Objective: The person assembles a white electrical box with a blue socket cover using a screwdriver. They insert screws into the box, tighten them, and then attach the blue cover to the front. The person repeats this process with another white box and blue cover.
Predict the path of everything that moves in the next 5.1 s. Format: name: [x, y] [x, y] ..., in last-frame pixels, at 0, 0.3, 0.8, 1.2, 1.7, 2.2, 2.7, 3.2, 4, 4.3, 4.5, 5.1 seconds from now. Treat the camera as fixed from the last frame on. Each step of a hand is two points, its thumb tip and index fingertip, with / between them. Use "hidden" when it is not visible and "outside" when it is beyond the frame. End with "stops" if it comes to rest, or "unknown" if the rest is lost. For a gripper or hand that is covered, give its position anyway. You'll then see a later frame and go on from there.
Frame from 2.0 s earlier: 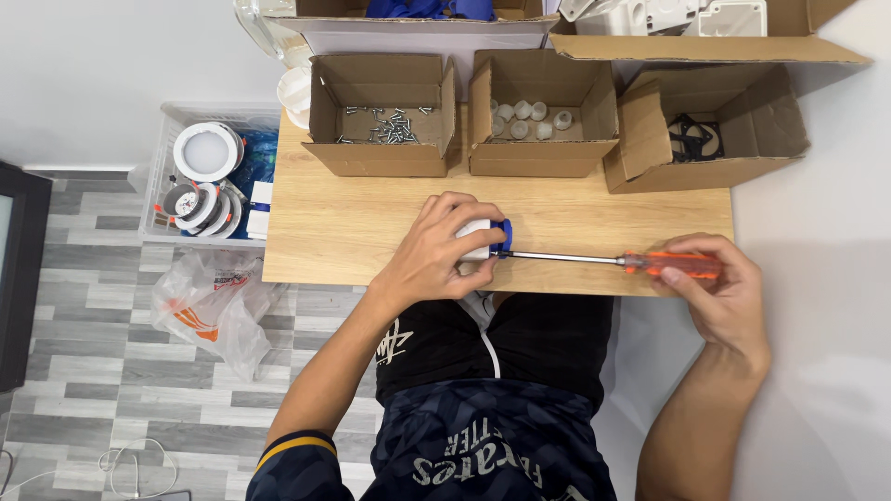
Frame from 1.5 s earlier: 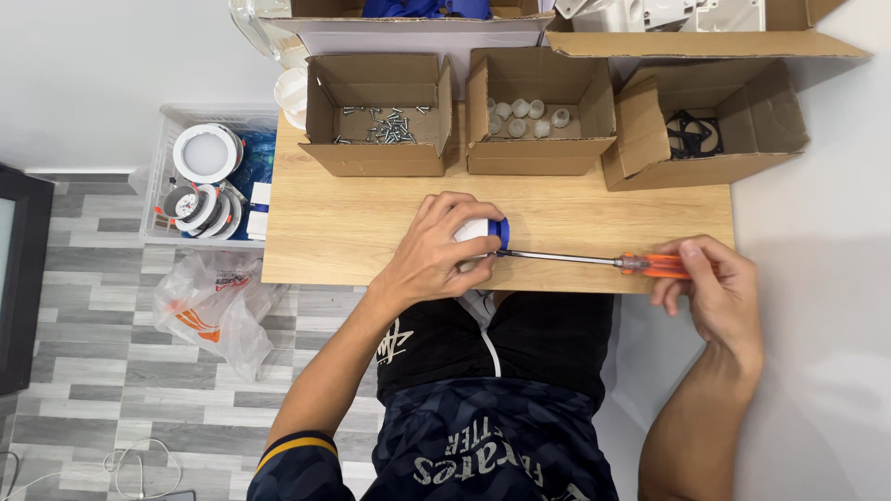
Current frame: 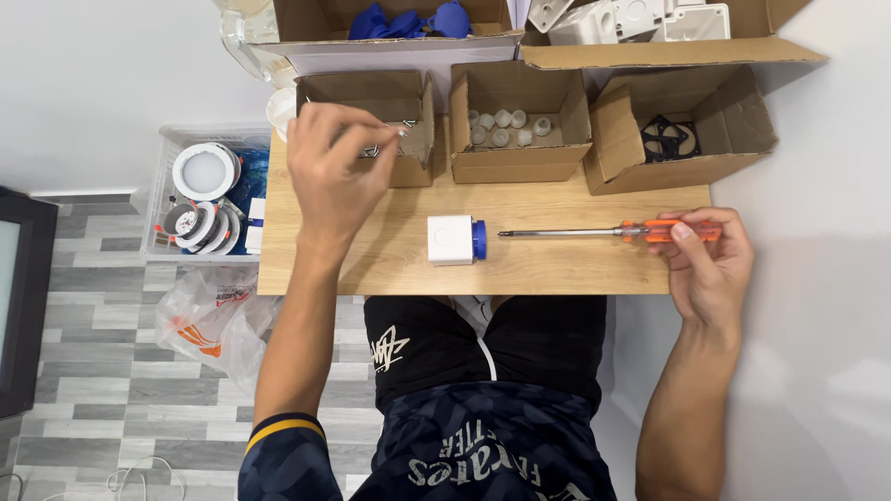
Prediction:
orange-handled screwdriver: [620, 232] [619, 232] [626, 232] [622, 244] [616, 256] [610, 256] [605, 258] stops
left hand: [395, 121]/[387, 143] [380, 150]/[402, 131] [483, 261]/[480, 215] [489, 256]/[485, 231] [488, 259]/[486, 239] [488, 262]/[492, 241] [484, 260]/[491, 241] [481, 260]/[490, 239] stops
right hand: [676, 226]/[685, 222] [678, 230]/[685, 224] [698, 226]/[700, 228] [694, 239]/[697, 236] [682, 249]/[682, 249] [672, 247]/[673, 249] [656, 249]/[654, 261] [641, 273]/[655, 251] [634, 274]/[653, 242] [644, 260]/[633, 255] [640, 279]/[649, 263] [645, 267]/[650, 252]

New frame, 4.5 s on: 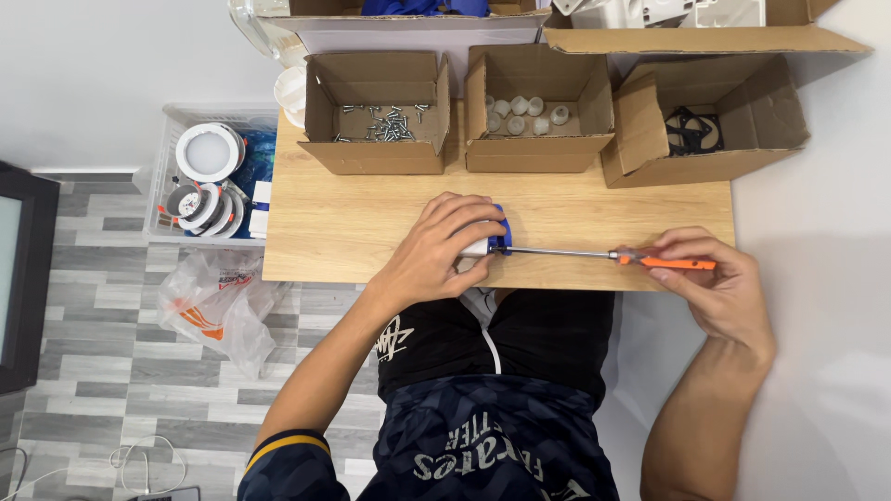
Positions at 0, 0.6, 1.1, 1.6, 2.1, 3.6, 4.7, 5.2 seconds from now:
orange-handled screwdriver: [617, 255] [617, 252] [616, 259] [617, 257] [617, 253] [622, 259] [649, 246] [608, 219]
left hand: [492, 254]/[502, 233] [491, 255]/[503, 235] [489, 255]/[501, 235] [489, 255]/[501, 236] [489, 257]/[501, 237] [486, 252]/[493, 242] [491, 254]/[488, 254] [436, 171]/[442, 175]
right hand: [657, 276]/[667, 261] [662, 265]/[669, 249] [668, 253]/[652, 254] [646, 282]/[654, 235] [656, 277]/[663, 279] [667, 279]/[690, 253] [696, 271]/[720, 276] [639, 249]/[655, 241]

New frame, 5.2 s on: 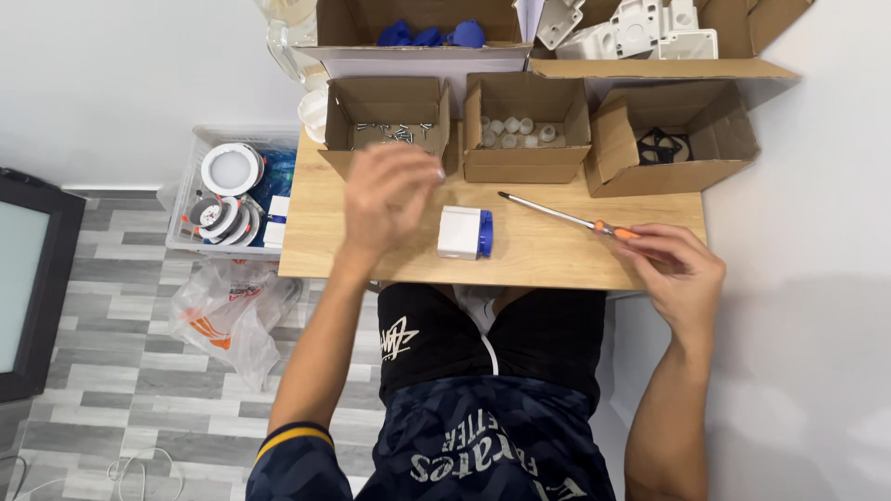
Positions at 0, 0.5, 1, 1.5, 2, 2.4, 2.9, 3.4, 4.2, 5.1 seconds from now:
white electrical box: [459, 232] [459, 232] [466, 231] [447, 210] [432, 209] stops
blue socket with hinged lid: [486, 234] [486, 234] [487, 228] [501, 234] [517, 234] [513, 245] [516, 238] [506, 233] [339, 154] [513, 221]
black rubber gasket: hidden hidden hidden hidden [512, 229] [635, 134] hidden hidden hidden hidden
left hand: [436, 176]/[441, 179] [389, 118]/[383, 118] [476, 216]/[479, 206] [490, 212]/[495, 205] [509, 209]/[509, 211] [610, 140]/[618, 135] [640, 125]/[633, 115] [537, 244]/[530, 194] [301, 161]/[308, 121] [519, 241]/[528, 196]
right hand: [617, 249]/[629, 240] [595, 235]/[602, 222] [484, 253]/[482, 201] [495, 260]/[512, 212] [500, 257]/[540, 214] [501, 264]/[535, 215] [505, 257]/[536, 216] [496, 249]/[533, 220] [411, 319]/[427, 263] [580, 226]/[590, 207]

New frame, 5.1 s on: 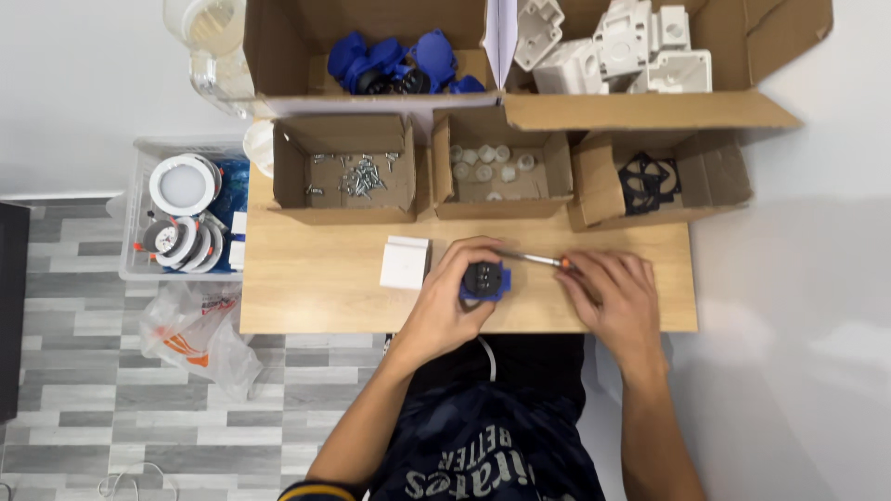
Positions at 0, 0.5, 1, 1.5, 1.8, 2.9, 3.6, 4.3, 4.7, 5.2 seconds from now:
orange-handled screwdriver: [560, 263] [576, 307] [537, 339] [539, 345] [541, 342] [542, 344] [533, 338] [531, 336] [528, 338] [519, 342]
blue socket with hinged lid: [486, 281] [458, 271] [454, 284] stops
left hand: [492, 301]/[500, 258] [453, 294]/[464, 250] [470, 295]/[465, 266] [469, 296]/[469, 277] [467, 291]/[468, 276] [474, 300]/[469, 278] [468, 299]/[465, 274] stops
right hand: [557, 274]/[567, 256] [579, 342]/[576, 307] [556, 367]/[541, 336] [555, 372]/[542, 340] [557, 367]/[547, 338] [563, 363]/[548, 340] [557, 345]/[539, 335] [549, 363]/[537, 333] [543, 361]/[534, 336] [549, 373]/[526, 337]

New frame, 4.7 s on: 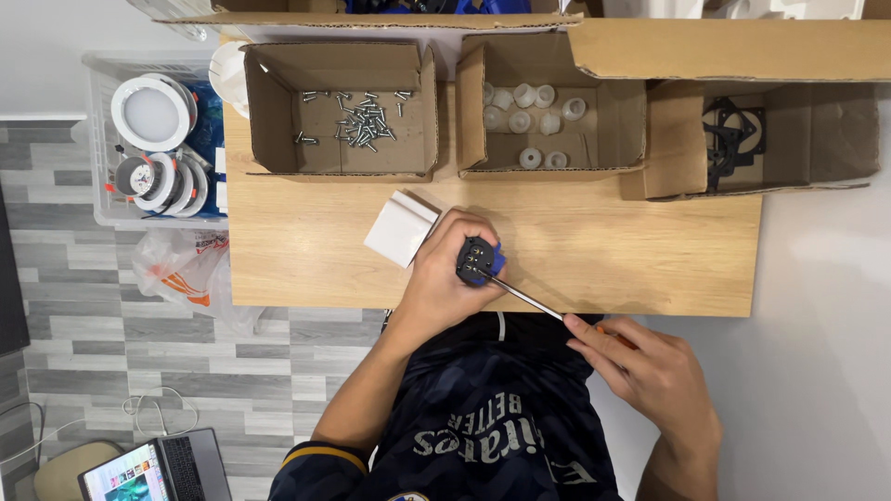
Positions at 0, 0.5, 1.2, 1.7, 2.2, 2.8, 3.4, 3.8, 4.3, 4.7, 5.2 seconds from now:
orange-handled screwdriver: [561, 317] [552, 324] [597, 264] [574, 239] [572, 240] [575, 240] [575, 242] [585, 245] stops
blue socket with hinged lid: [479, 262] [480, 264] [487, 253] [499, 326] hidden hidden [501, 236] [503, 237] [505, 244] [508, 251] [511, 256]
left hand: [502, 265]/[493, 244] [500, 269]/[495, 248] [499, 277]/[496, 228] [527, 357]/[543, 300] outside outside [487, 228]/[516, 200] [473, 207]/[526, 196] [469, 205]/[515, 201] [487, 209]/[536, 215] [494, 217]/[543, 230]
right hand: [576, 343]/[570, 318] [583, 358]/[561, 319] [610, 288]/[609, 263] [587, 260]/[586, 245] [582, 261]/[585, 242] [587, 260]/[587, 243] [585, 266]/[585, 247] [545, 277]/[550, 244] [499, 275]/[499, 227] [531, 217]/[517, 226] [551, 183]/[549, 235]

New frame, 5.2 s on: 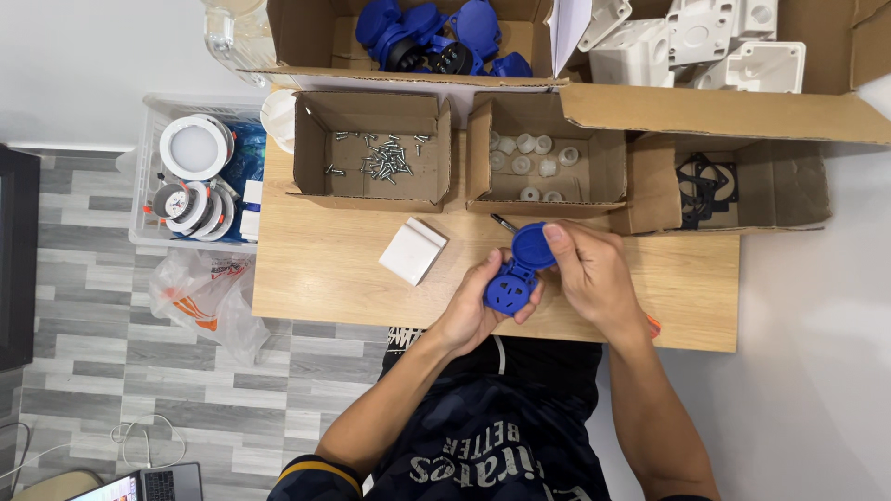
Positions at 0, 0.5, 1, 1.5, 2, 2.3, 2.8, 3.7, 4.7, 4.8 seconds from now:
left hand: [496, 249]/[540, 262] [487, 242]/[531, 255] [491, 241]/[535, 254] [494, 249]/[538, 263] [492, 243]/[535, 256] [488, 244]/[534, 252] [488, 246]/[534, 251] [491, 249]/[536, 249] [479, 247]/[520, 246] [477, 242]/[520, 244]
right hand: [547, 219]/[545, 266] [533, 253]/[510, 249] [533, 239]/[536, 277] [548, 217]/[563, 267] [544, 225]/[553, 270] [535, 248]/[521, 258] [534, 265]/[511, 246] [544, 267]/[514, 254] [508, 302]/[505, 247] [503, 309]/[503, 246]

